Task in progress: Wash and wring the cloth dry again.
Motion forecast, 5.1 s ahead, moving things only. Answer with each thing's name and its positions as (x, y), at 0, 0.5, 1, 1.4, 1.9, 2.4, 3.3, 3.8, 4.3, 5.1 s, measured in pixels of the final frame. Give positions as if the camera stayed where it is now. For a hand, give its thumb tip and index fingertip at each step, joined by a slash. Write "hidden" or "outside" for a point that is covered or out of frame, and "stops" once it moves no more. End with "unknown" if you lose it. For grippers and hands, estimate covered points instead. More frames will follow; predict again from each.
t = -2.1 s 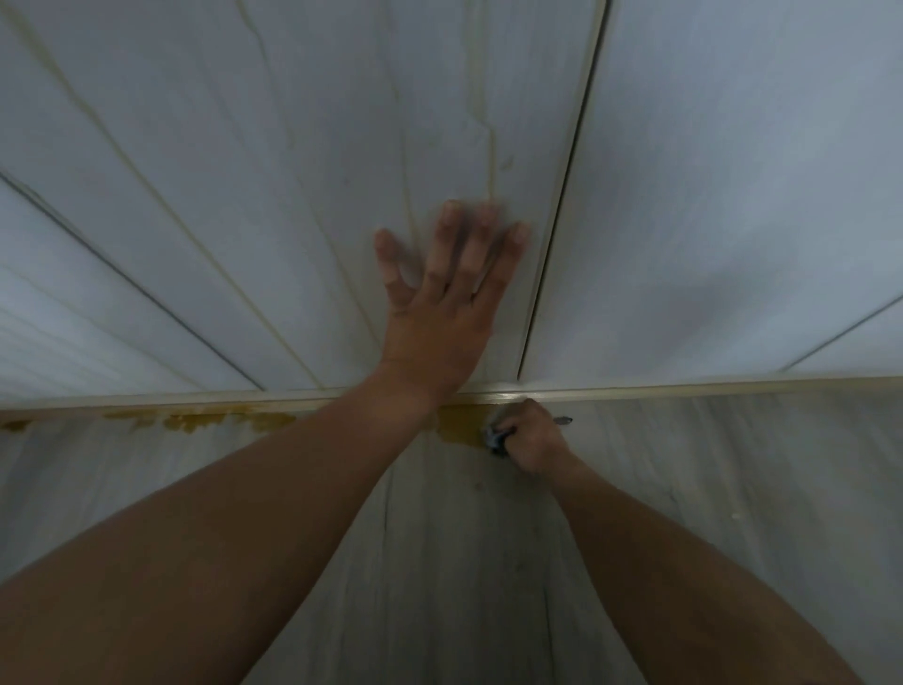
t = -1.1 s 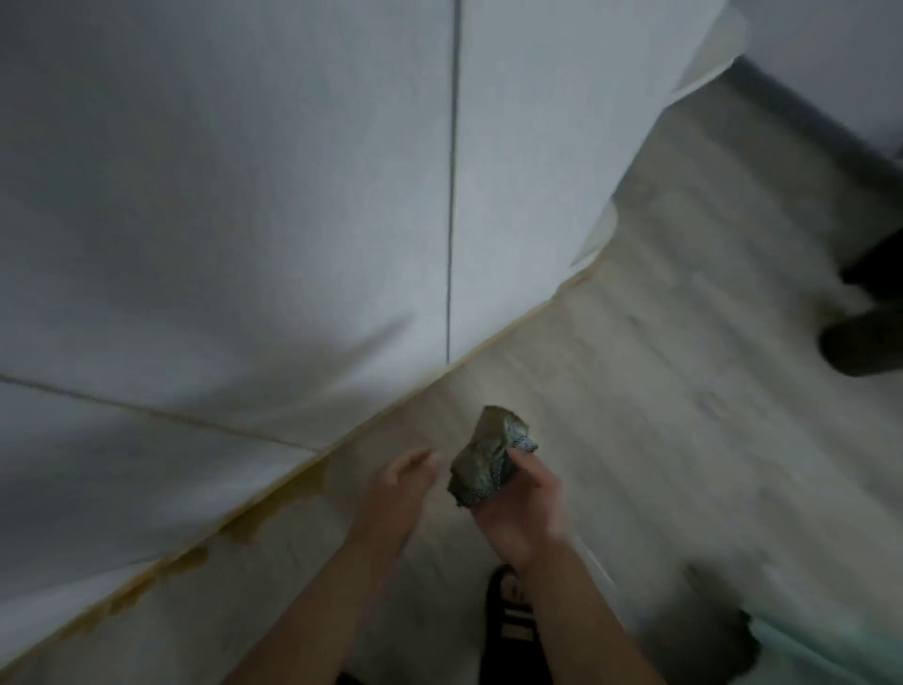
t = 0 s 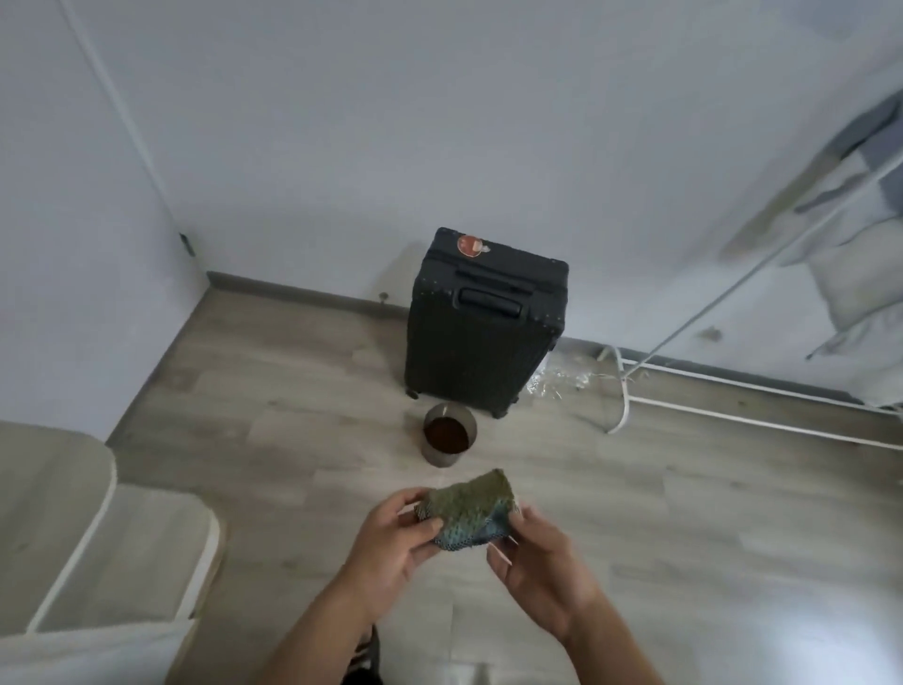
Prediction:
blue-green textured cleaning cloth: (470, 510) (479, 414) (463, 430) (437, 426) (443, 428) (449, 432) (431, 414) (442, 441) (449, 437) (445, 428)
left hand: (440, 535)/(436, 511) (458, 425)/(459, 412) (434, 430)/(436, 426) (427, 416)/(422, 413) (436, 407)/(432, 412) (445, 417)/(446, 422) (430, 404)/(434, 403) (442, 427)/(450, 422) (447, 422)/(444, 427) (442, 428)/(445, 420)
right hand: (502, 525)/(495, 512) (504, 406)/(488, 411) (474, 432)/(471, 430) (443, 431)/(440, 430) (444, 447)/(445, 443) (452, 421)/(445, 418) (440, 423)/(430, 420) (443, 426)/(446, 423) (446, 421)/(445, 420) (454, 411)/(446, 416)

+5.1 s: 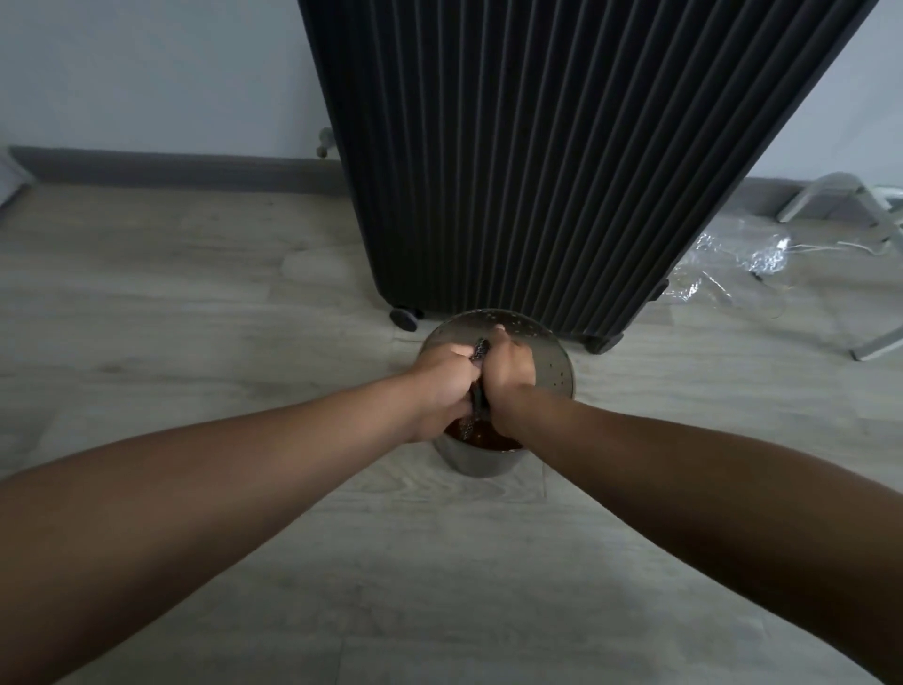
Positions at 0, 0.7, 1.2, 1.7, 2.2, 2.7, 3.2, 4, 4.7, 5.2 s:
blue-green textured cleaning cloth: (480, 379) (468, 368) (507, 358) (518, 360) (536, 386) hidden hidden hidden (486, 342) (504, 349)
left hand: (470, 376)/(477, 357) (442, 352)/(457, 348) (516, 390)/(483, 331) (509, 363)/(500, 317) (513, 347)/(515, 336) (497, 362)/(479, 356) (476, 377)/(486, 351) (478, 413)/(482, 394) (471, 350)/(471, 333) (498, 352)/(497, 323)
right hand: (498, 328)/(480, 349) (489, 345)/(468, 356) (489, 317)/(480, 325) (491, 301)/(458, 343) (487, 397)/(509, 396) (484, 400)/(487, 390) (478, 370)/(471, 339) (463, 366)/(457, 332) (478, 380)/(462, 354) (485, 386)/(477, 388)

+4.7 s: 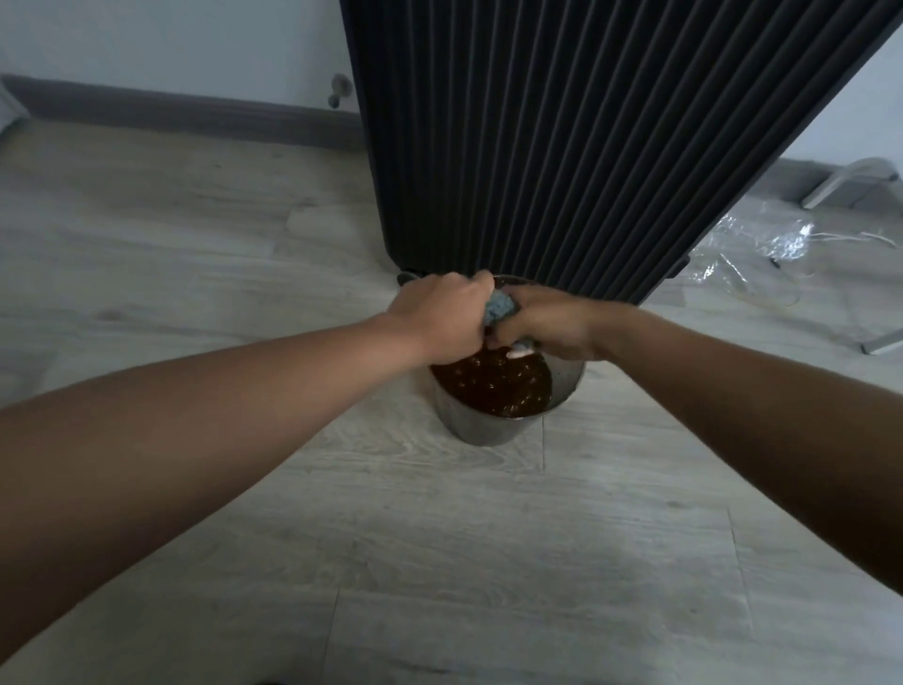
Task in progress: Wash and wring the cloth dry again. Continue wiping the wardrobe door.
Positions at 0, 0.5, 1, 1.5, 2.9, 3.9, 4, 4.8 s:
blue-green textured cleaning cloth: (499, 308) (518, 315) (520, 332) (507, 319) hidden hidden hidden hidden
left hand: (483, 315)/(484, 297) (511, 318)/(512, 288) (506, 371)/(514, 343) (506, 337)/(505, 317) unknown
right hand: (489, 346)/(473, 319) (496, 352)/(487, 353) (503, 318)/(518, 330) (506, 352)/(502, 333) unknown

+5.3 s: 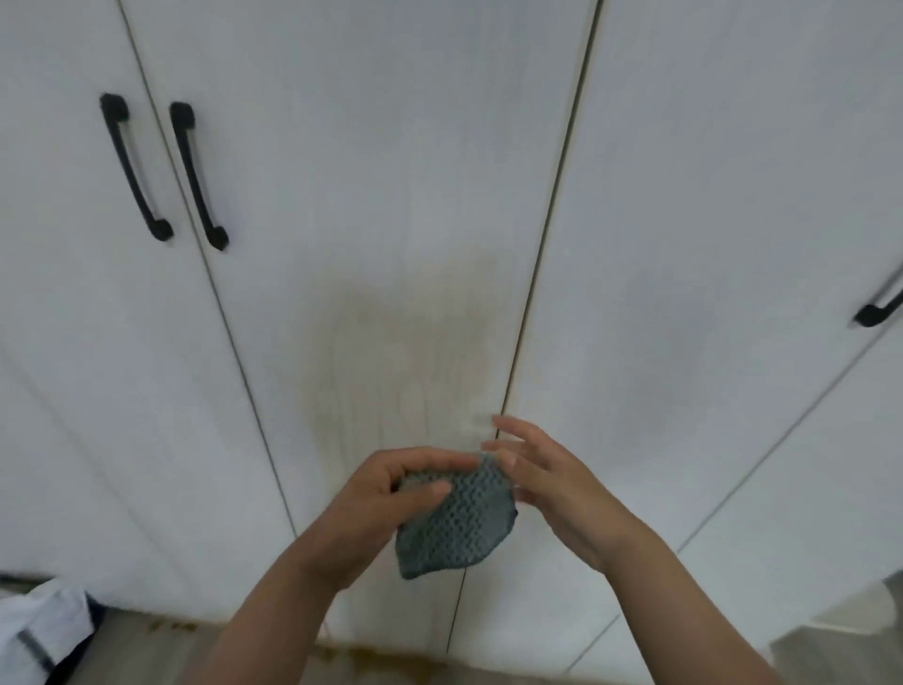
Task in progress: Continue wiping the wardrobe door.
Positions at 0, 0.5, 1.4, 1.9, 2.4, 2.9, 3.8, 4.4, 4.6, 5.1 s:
blue-green textured cleaning cloth: (456, 520) (480, 471) (406, 429) (500, 276) (495, 211) (483, 213) (439, 197) (365, 279) (410, 227) (358, 236)
left hand: (453, 480)/(475, 461) (476, 444)/(484, 439) (365, 422)/(388, 416) (207, 246)/(222, 248) (177, 176)/(117, 106) (222, 203)/(153, 126) stops
right hand: (489, 456)/(484, 430) (512, 460)/(524, 456) (429, 451)/(403, 409) (494, 282)/(501, 278) (506, 242)/(508, 203) (494, 239)/(495, 202) (446, 230)/(442, 195) (386, 279)/(375, 261) (421, 245)/(412, 223) (387, 245)/(365, 214)

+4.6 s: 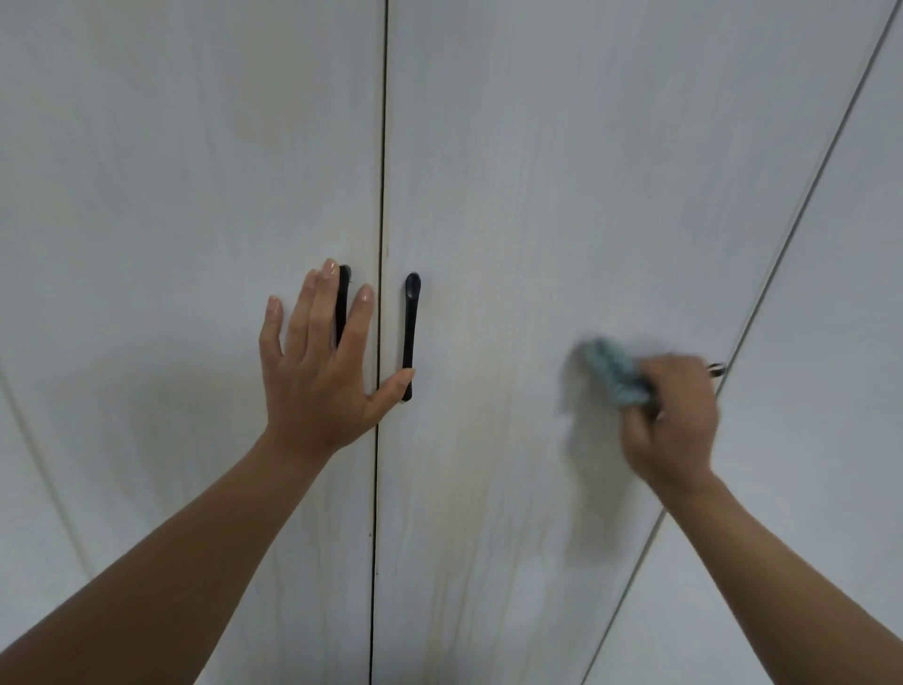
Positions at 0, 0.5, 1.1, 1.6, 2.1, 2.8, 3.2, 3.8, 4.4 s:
blue-green textured cleaning cloth: (618, 373) (551, 378) (551, 344) (463, 408) (426, 428) (413, 414) (412, 476) (476, 421) (571, 376)
left hand: (401, 352)/(353, 282) (402, 352)/(354, 282) (402, 352)/(355, 282) (370, 395)/(313, 320) (373, 395)/(314, 323) (361, 392)/(312, 323) (366, 400)/(313, 324) (375, 430)/(316, 325) (377, 428)/(313, 330)
right hand: (631, 390)/(623, 370) (581, 386)/(569, 361) (580, 349)/(568, 323) (492, 387)/(479, 387) (445, 410)/(437, 410) (440, 392)/(431, 392) (432, 458)/(421, 456) (476, 425)/(463, 422) (592, 382)/(574, 363)

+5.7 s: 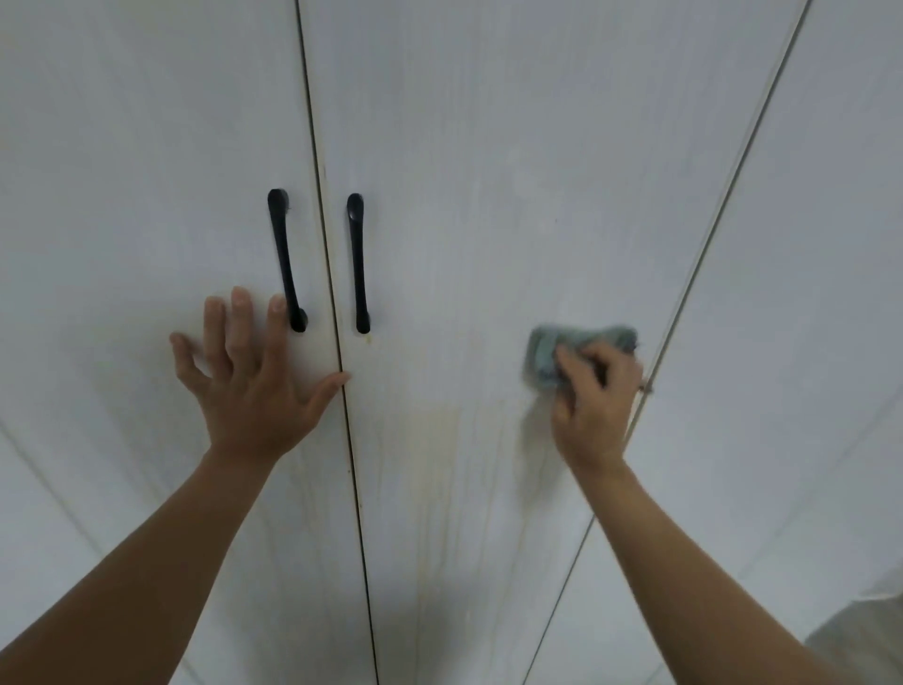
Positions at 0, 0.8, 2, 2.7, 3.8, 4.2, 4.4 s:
blue-green textured cleaning cloth: (571, 353) (594, 402) (599, 397) (509, 426) (395, 384) (369, 414) (365, 351)
left hand: (336, 364)/(259, 296) (336, 365)/(260, 296) (338, 366)/(262, 297) (342, 366)/(266, 296) (341, 365)/(269, 297) (317, 410)/(257, 323) (327, 432)/(266, 338)
right hand: (574, 369)/(566, 349) (620, 417)/(608, 392) (586, 421)/(599, 396) (523, 451)/(520, 416) (421, 377)/(409, 371) (391, 399)/(375, 395) (399, 328)/(381, 325)

